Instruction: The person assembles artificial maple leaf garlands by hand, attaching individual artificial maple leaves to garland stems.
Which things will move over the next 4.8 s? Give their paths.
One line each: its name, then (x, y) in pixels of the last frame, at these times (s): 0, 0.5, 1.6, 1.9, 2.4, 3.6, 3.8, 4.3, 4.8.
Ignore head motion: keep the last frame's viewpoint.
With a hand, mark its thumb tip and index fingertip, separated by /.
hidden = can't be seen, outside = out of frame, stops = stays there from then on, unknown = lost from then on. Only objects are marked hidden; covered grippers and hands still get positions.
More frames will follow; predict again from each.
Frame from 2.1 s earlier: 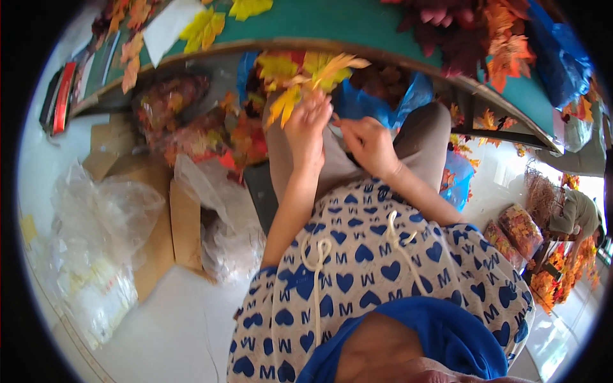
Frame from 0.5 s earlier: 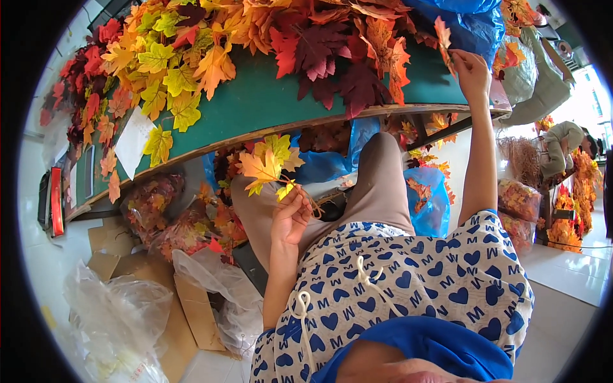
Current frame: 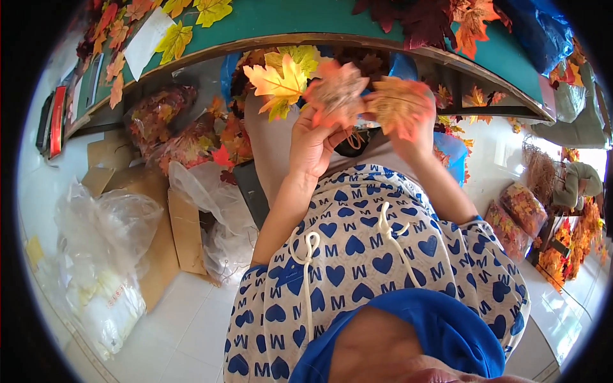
maple leaf garland stem: (287, 81) (280, 86) (283, 85) (284, 85) (284, 86) (279, 99) (280, 99) (281, 101) (270, 84)
salmon-orange maple leaf sprig: (369, 99) (344, 91) (343, 95) (344, 94) (344, 95) (337, 99) (338, 98) (337, 104) (294, 81)
left hand: (336, 117)/(333, 103) (335, 111)/(328, 99) (336, 110)/(330, 100) (338, 111)/(331, 102) (338, 111)/(333, 102) (326, 104)/(325, 103) (326, 103)/(326, 104) (321, 104)/(321, 104) (283, 88)/(283, 89)
right hand: (388, 102)/(387, 86) (352, 95)/(348, 96) (351, 98)/(343, 100) (351, 99)/(344, 101) (350, 99)/(344, 102) (340, 109)/(342, 102) (340, 107)/(342, 101) (333, 115)/(334, 109) (337, 126)/(330, 119)

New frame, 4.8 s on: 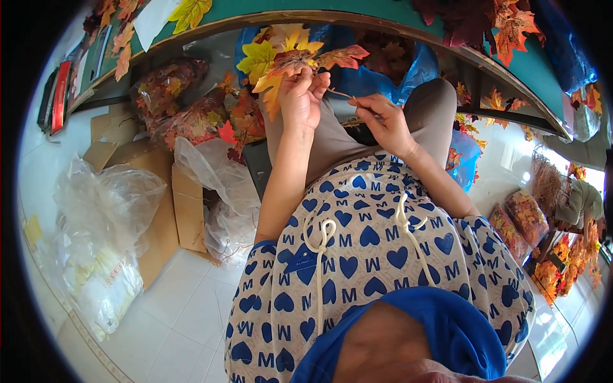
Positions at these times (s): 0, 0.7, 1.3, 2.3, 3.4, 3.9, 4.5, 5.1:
maple leaf garland stem: (292, 61) (340, 71) (327, 63) (332, 74) (317, 72) (319, 73) (318, 69) (324, 69)
salmon-orange maple leaf sprig: (318, 61) (349, 65) (341, 63) (342, 72) hidden hidden hidden hidden
red and purple maple leaf sprig: hidden hidden outside outside (362, 57) (365, 63) (364, 65) (354, 79)
left hand: (305, 67)/(304, 69) (344, 89)/(348, 84) (333, 86)/(336, 85) (338, 90)/(344, 80) (345, 91)/(343, 76) (348, 90)/(346, 74) (348, 87)/(343, 72) (348, 98)/(345, 78)

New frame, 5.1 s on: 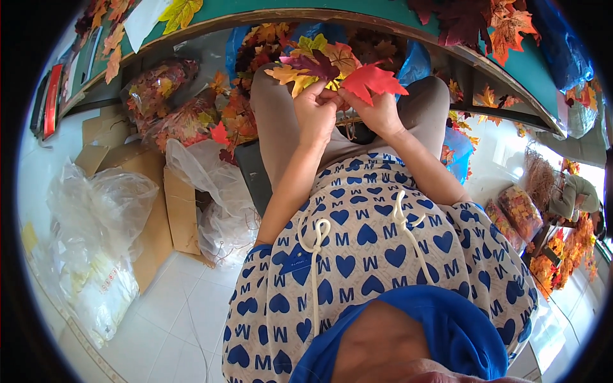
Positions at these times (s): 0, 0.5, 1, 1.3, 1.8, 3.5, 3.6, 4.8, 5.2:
maple leaf garland stem: (316, 67) (309, 60) (312, 62) (329, 58) (319, 66) (321, 69) (320, 71) (303, 54) (299, 47)
red and purple maple leaf sprig: (347, 77) (324, 40) (327, 43) (325, 39) (332, 51) (345, 63) (343, 65) (321, 29) (302, 35)
orange maple leaf sprig: hidden hidden hidden hidden hidden hidden hidden outside (329, 64)
orange maple leaf sprig: hidden hidden hidden hidden hidden hidden hidden outside (223, 154)
left hand: (340, 96)/(337, 76) (324, 74)/(327, 65) (326, 85)/(333, 82) (324, 83)/(332, 85) (321, 94)/(327, 86) (326, 101)/(331, 97) (325, 102)/(331, 98) (320, 78)/(319, 66) (308, 76)/(315, 65)
right hand: (344, 94)/(349, 82) (347, 101)/(342, 99) (343, 109)/(335, 112) (379, 115)/(374, 102) outside unknown

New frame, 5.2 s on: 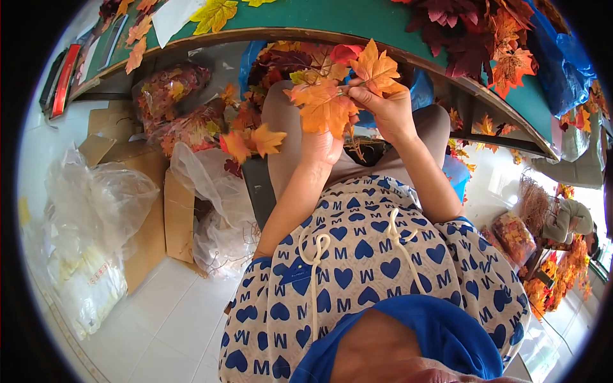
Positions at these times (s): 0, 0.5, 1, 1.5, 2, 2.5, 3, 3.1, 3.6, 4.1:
maple leaf garland stem: (321, 69) (323, 69) (322, 69) (316, 73) (321, 74) (325, 73) (335, 77) (336, 79) (331, 78) (330, 80)
red and purple maple leaf sprig: (324, 57) (330, 60) (328, 63) (325, 62) (336, 63) (345, 58) (359, 61) (362, 65) (337, 64) (347, 65)
orange maple leaf sprig: (347, 88) (351, 82) (346, 87) (363, 94) (365, 96) (382, 83) (387, 89) stops
left hand: (327, 97)/(333, 87) (345, 101)/(339, 88) (348, 101)/(341, 89) (348, 98)/(346, 90) (342, 101)/(342, 100) (351, 95)/(351, 95) (354, 104)/(358, 92) (357, 106)/(361, 91) (365, 110)/(356, 79) (370, 112)/(362, 79)
right hand: (355, 89)/(355, 81) (363, 88)/(360, 80) (361, 95)/(361, 83) (359, 103)/(362, 90) (353, 108)/(358, 103) (374, 99)/(373, 93) (381, 100)/(379, 92) (382, 100)/(380, 92) (381, 103)/(376, 98) (379, 105)/(375, 102)

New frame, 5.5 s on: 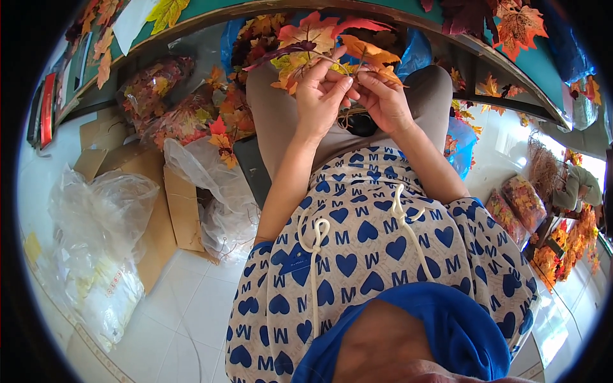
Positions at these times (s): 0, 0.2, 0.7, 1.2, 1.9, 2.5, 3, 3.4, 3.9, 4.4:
maple leaf garland stem: (308, 53) (307, 53) (307, 54) (304, 51) (302, 60) (304, 76) (282, 55) (288, 53) stops
red and purple maple leaf sprig: (326, 36) (324, 36) (328, 37) (309, 27) (275, 36) (263, 64) (238, 36) (248, 44) (250, 42) (254, 42)
orange maple leaf sprig: (374, 59) (372, 60) (371, 63) (343, 60) (301, 59) (305, 71) (280, 57) (276, 88) stops
yellow-green maple leaf sprig: (169, 11) (169, 11) (169, 11) (169, 11) (169, 11) outside outside (338, 38) (341, 40) (344, 43)
left hand: (352, 79)/(343, 50) (349, 79)/(342, 51) (348, 81)/(345, 61) (326, 69)/(324, 59) (318, 76)/(317, 68) (315, 89)/(315, 78) (307, 72)/(305, 59) (329, 70)/(320, 54) (333, 72)/(323, 56) (335, 72)/(328, 56)
right hand: (366, 73)/(360, 68) (364, 76)/(356, 73) (358, 81)/(356, 75) (347, 82)/(347, 72) (346, 102)/(339, 82) outside outside (343, 61)/(343, 53) (347, 62)/(347, 56) (348, 64)/(349, 58)

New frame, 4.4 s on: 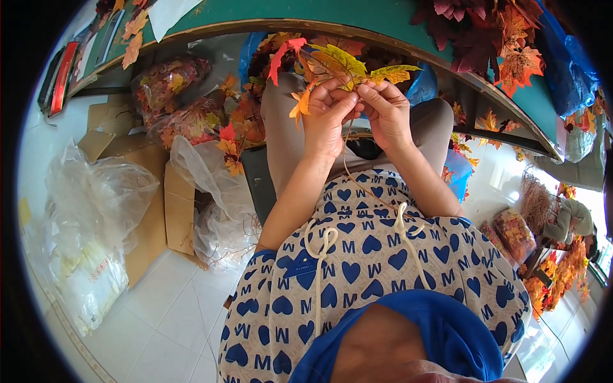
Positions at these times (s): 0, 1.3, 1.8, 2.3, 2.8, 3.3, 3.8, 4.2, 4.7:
maple leaf garland stem: (314, 73) (322, 73) (339, 78) (359, 79) (358, 72) (349, 68) (348, 68) (342, 68) (343, 68)
red and purple maple leaf sprig: (285, 56) (269, 67) (279, 70) hidden hidden hidden hidden hidden hidden
orange maple leaf sprig: (303, 101) (304, 90) (317, 95) (327, 58) (325, 51) (316, 49) stops
yellow-green maple leaf sprig: (364, 70) (334, 52) (334, 55) (372, 70) (371, 73) (366, 68) (365, 68) (347, 66) (354, 63)
red-orange maple leaf sprig: hidden hidden hidden outside (455, 24) (377, 82) (378, 84) (385, 75) (383, 81)
left hand: (354, 95)/(348, 80) (341, 92)/(341, 80) (349, 102)/(351, 103) (347, 102)/(354, 99) (367, 101)/(369, 85) (370, 106)/(365, 86) (372, 105)/(368, 86) stops
right hand: (366, 89)/(367, 84) (371, 122)/(364, 118) (380, 132)/(380, 121) outside (467, 33)/(463, 28) (386, 91)/(377, 89) stops

